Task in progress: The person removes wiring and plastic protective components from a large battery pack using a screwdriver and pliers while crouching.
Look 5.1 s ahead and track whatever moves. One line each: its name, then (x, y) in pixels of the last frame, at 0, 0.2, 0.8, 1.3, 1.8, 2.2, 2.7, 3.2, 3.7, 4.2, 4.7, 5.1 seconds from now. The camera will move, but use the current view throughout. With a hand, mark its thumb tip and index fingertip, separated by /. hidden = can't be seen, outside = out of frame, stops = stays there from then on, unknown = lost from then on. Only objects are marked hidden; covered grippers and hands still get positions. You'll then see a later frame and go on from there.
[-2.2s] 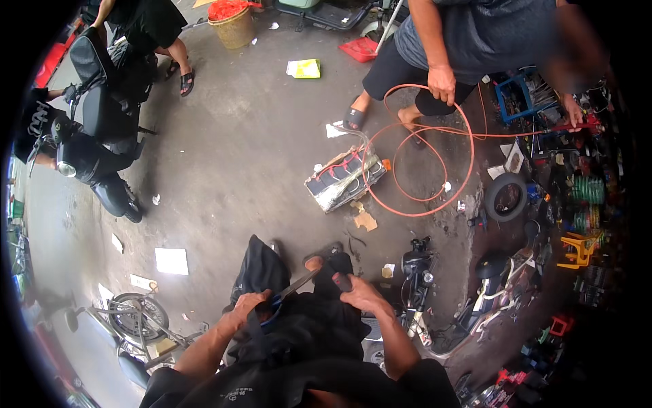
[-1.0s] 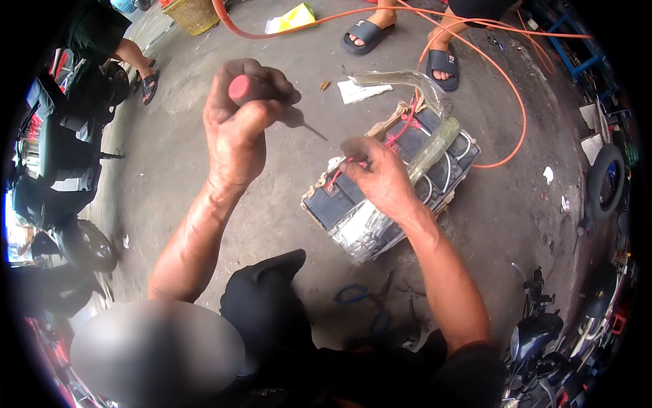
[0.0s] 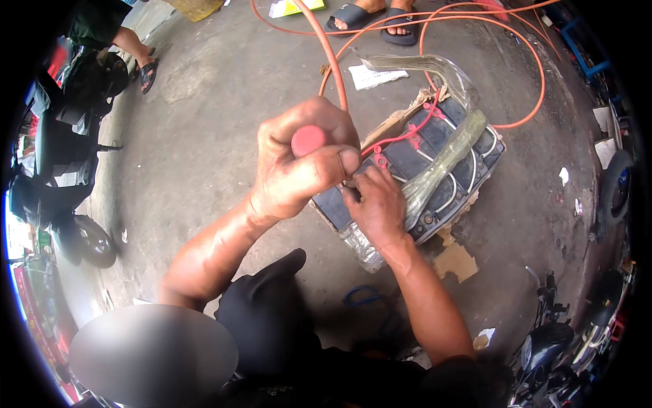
red and black screwdriver: (318, 151) (334, 157) (329, 157) (327, 152) (334, 148) (347, 154) (331, 157) (332, 145) (321, 137) (299, 146) (169, 89) (228, 153)
long orange hose: (357, 33) (357, 33) (357, 33) (357, 33) (357, 33) (357, 33) (357, 33) (357, 33) (357, 33) (357, 33) (357, 33) (316, 74)
left hand: (347, 162)/(338, 151) (346, 186)/(341, 162) (361, 179)/(351, 163) (348, 172)/(334, 116) (347, 180)/(344, 171) (350, 185)/(353, 177) (351, 182)/(350, 171) (346, 180)/(341, 174) (342, 174)/(337, 168) (341, 171)/(332, 170) (251, 81)/(248, 94) (262, 166)/(264, 174)
right hand: (347, 190)/(355, 188) (347, 190)/(354, 186) (345, 191)/(350, 187) (339, 184)/(348, 178) (342, 185)/(347, 181) (344, 184)/(350, 178) (347, 190)/(350, 180) (346, 188)/(350, 178) (347, 187)/(352, 175) (348, 185)/(350, 174) (338, 177)/(347, 169) (476, 154)/(465, 147)

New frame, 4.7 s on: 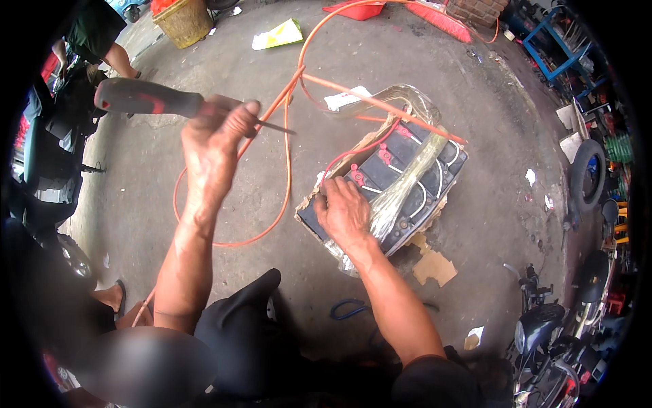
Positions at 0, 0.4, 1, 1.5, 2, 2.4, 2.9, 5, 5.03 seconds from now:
red and black screwdriver: (183, 104) (225, 169) (148, 142) (92, 154) (326, 120) (330, 129) (355, 133) (383, 135) (387, 139)
long orange hose: (291, 87) (301, 104) (270, 94) (260, 105) stops
left hand: (254, 104)/(248, 116) (255, 181)/(256, 189) (159, 140)/(166, 143) (113, 140)/(121, 141) (354, 158)/(349, 160) (358, 163)/(356, 164) (364, 171)/(362, 169) (436, 74)/(432, 64) (435, 74)/(431, 65)
right hand: (319, 196)/(326, 188) (440, 165)/(430, 161) (283, 35)/(274, 46) (240, 247)/(249, 244) (360, 187)/(366, 183) (361, 186)/(365, 183) (363, 188)/(366, 181) (363, 118)/(381, 109) (360, 122)/(377, 110)

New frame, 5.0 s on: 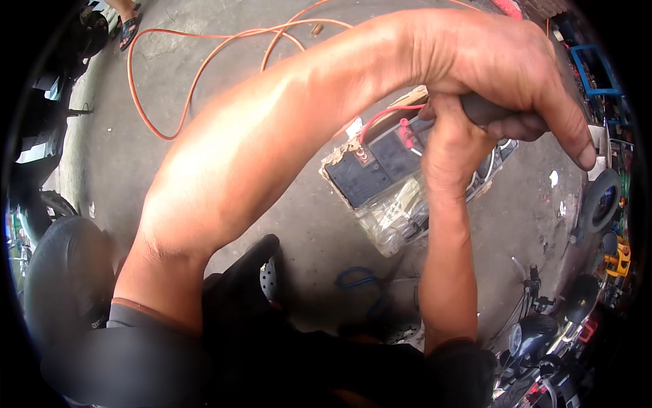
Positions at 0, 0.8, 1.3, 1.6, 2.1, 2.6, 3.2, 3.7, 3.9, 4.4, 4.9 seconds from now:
red and black screwdriver: (481, 109) (496, 90) (435, 83) (413, 79) (409, 84) (424, 82) (421, 72) (388, 39) (412, 61) (424, 61) (462, 89)
left hand: (569, 72)/(560, 57) (495, 85)/(494, 64) (438, 120)/(440, 106) (411, 124)/(404, 114) (420, 128)/(403, 121) (424, 134)/(410, 122) (419, 122)/(404, 114) (426, 92)/(413, 92) (440, 103)/(432, 101) (444, 103)/(436, 102) (447, 111)/(447, 110)
right hand: (435, 72)/(458, 64) (410, 135)/(423, 122) (399, 133)/(408, 128) (401, 137)/(409, 132) (402, 138)/(410, 136) (405, 143)/(412, 137) (402, 139)/(411, 136) (505, 179)/(502, 175) (498, 229)/(500, 235) (512, 170)/(512, 166) (538, 138)/(534, 128)

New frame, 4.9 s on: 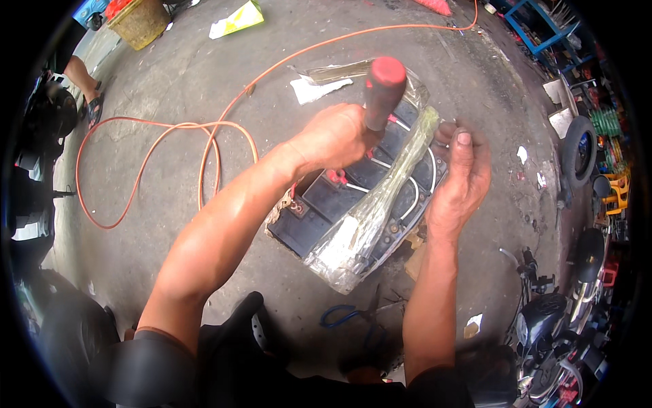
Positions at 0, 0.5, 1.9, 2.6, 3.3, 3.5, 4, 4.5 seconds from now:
red and black screwdriver: (379, 109) (424, 69) (409, 99) (415, 97) (406, 97) (403, 105) (402, 97) (377, 88)
left hand: (369, 138)/(371, 136) (365, 94)/(374, 91) (389, 129)/(396, 115) (405, 126)/(398, 99) (390, 130)/(386, 118) (388, 138)/(387, 127) (391, 128)/(389, 119) (377, 128)/(374, 122)
right hand: (458, 131)/(458, 120) (394, 32)/(405, 45) (377, 138)/(380, 133) (376, 144)/(378, 142) (366, 148)/(379, 139) stops

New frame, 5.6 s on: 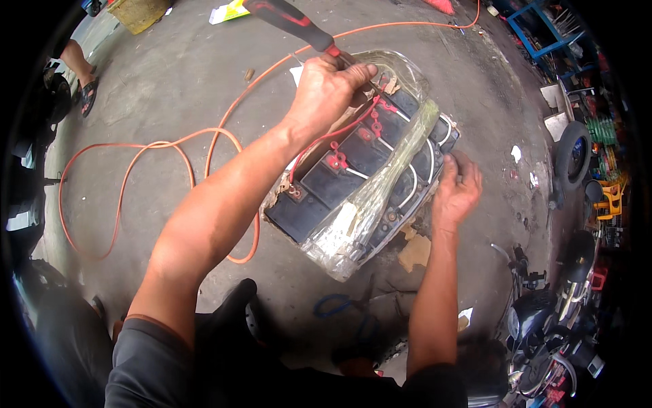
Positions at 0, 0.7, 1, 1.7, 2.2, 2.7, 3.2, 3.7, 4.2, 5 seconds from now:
red and black screwdriver: (320, 41) (355, 63) (370, 60) (416, 70) (420, 52) (418, 53) (399, 50) (407, 58) (415, 67) (359, 19)
left hand: (377, 73)/(372, 81) (385, 85)/(380, 89) (389, 88)/(386, 91) (403, 94)/(396, 92) (404, 86)/(397, 81) (403, 92)/(393, 88) (397, 90)/(391, 88) (400, 90)/(400, 81) (406, 94)/(398, 90) (388, 42)/(368, 50)
right hand: (443, 161)/(453, 155) (456, 177)/(465, 173) (472, 105)/(482, 100) (444, 11)/(417, 24) (415, 81)/(415, 77) (391, 108)/(398, 105) (392, 111)/(395, 106) (387, 103)/(392, 103) (387, 121)/(390, 109) (382, 106)/(386, 105)

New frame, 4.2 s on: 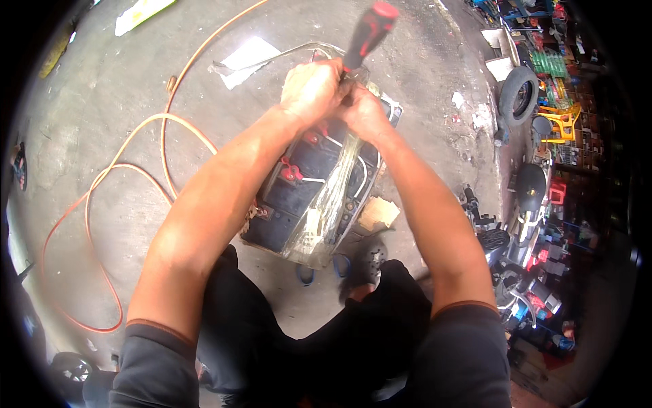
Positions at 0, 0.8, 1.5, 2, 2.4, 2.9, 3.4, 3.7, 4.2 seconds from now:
red and black screwdriver: (356, 55) (294, 22) (305, 60) (312, 48) (316, 41) (328, 29) (379, 32) (364, 31) (376, 21)
clear plastic tape strap: (350, 149) (350, 149) (354, 129) (364, 101) (361, 104) (361, 105) (378, 117) stops
left hand: (348, 87)/(339, 81) (330, 46)/(306, 54) (340, 80)/(327, 84) (344, 66)/(332, 73) (343, 62)/(334, 67) (348, 59)/(333, 60) (357, 56)/(355, 55) (357, 56)/(348, 47) (362, 55)/(351, 49)
right hand: (328, 108)/(329, 94) (322, 96)/(326, 92) (343, 89)/(354, 60) (363, 60)/(368, 54) (357, 60)/(378, 47) (358, 57)/(377, 47) outside outside (369, 34)/(375, 25)

